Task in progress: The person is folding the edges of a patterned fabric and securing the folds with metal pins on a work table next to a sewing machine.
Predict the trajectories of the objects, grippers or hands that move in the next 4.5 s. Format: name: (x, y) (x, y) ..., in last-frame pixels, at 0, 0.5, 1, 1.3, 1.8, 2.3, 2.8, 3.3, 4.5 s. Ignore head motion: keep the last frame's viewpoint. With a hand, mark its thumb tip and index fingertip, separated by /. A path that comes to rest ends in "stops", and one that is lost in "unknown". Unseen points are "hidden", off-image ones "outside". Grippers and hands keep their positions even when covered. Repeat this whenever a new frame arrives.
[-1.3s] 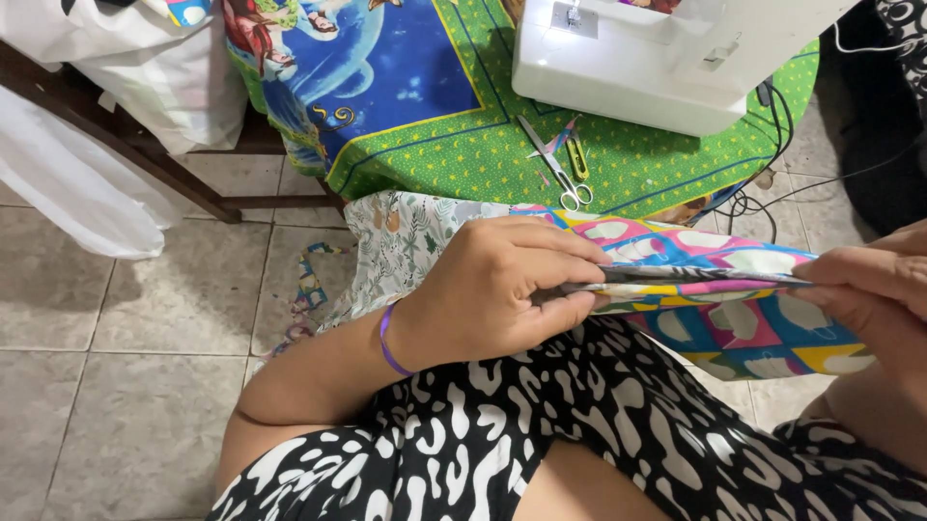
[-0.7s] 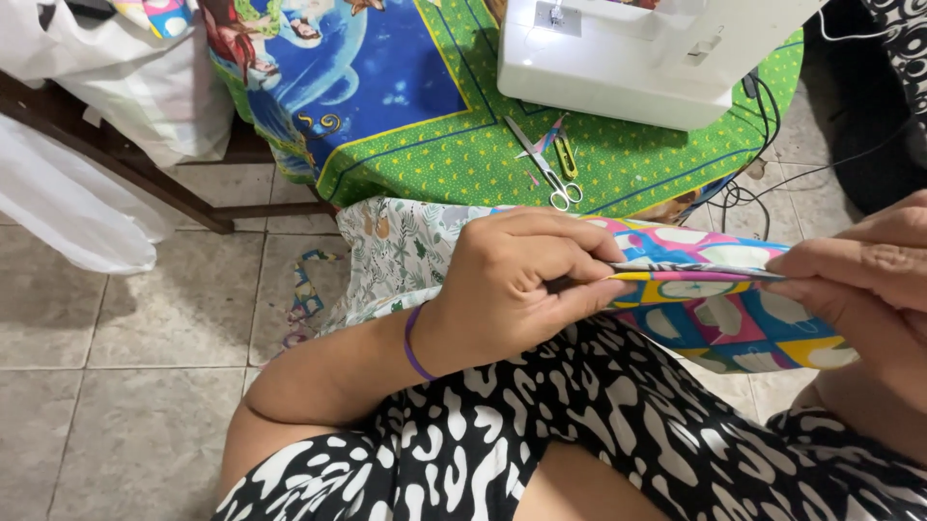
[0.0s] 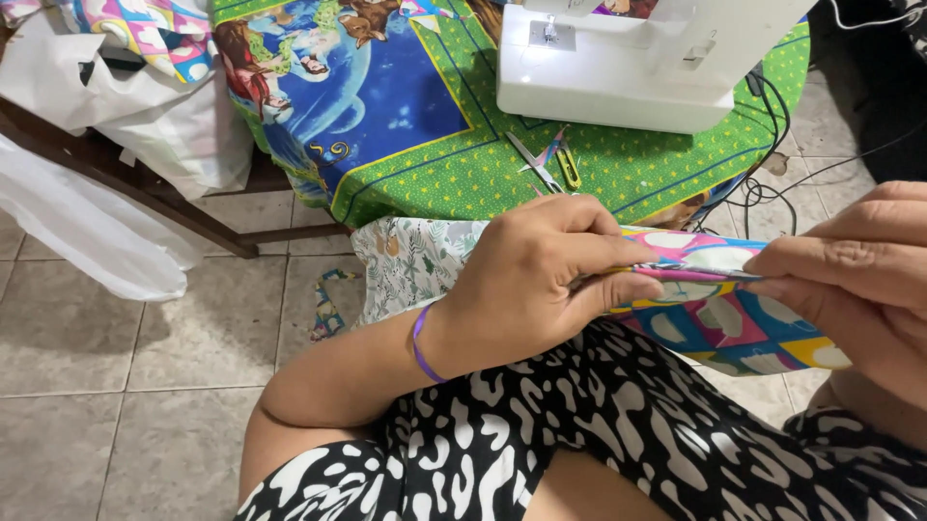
colorful pink, blue and yellow checked fabric: (713, 294) (664, 291) (575, 270) (580, 279) (594, 281) (585, 258) (590, 211) (555, 172) (495, 169)
left hand: (654, 286)/(659, 261) (626, 294)/(630, 281) (587, 315)/(592, 307) (584, 311)/(576, 316) (602, 319)/(595, 322) (597, 284)/(591, 288) (562, 231)/(560, 228) (489, 158)/(494, 162) (470, 153)/(472, 156)
right hand: (763, 288)/(753, 256) (680, 335)/(687, 227) (606, 315)/(601, 302) (599, 315)/(591, 309) (612, 326)/(604, 316) (612, 289)/(598, 278) (584, 151)/(573, 142) (452, 102)/(447, 99) (376, 82)/(379, 81)

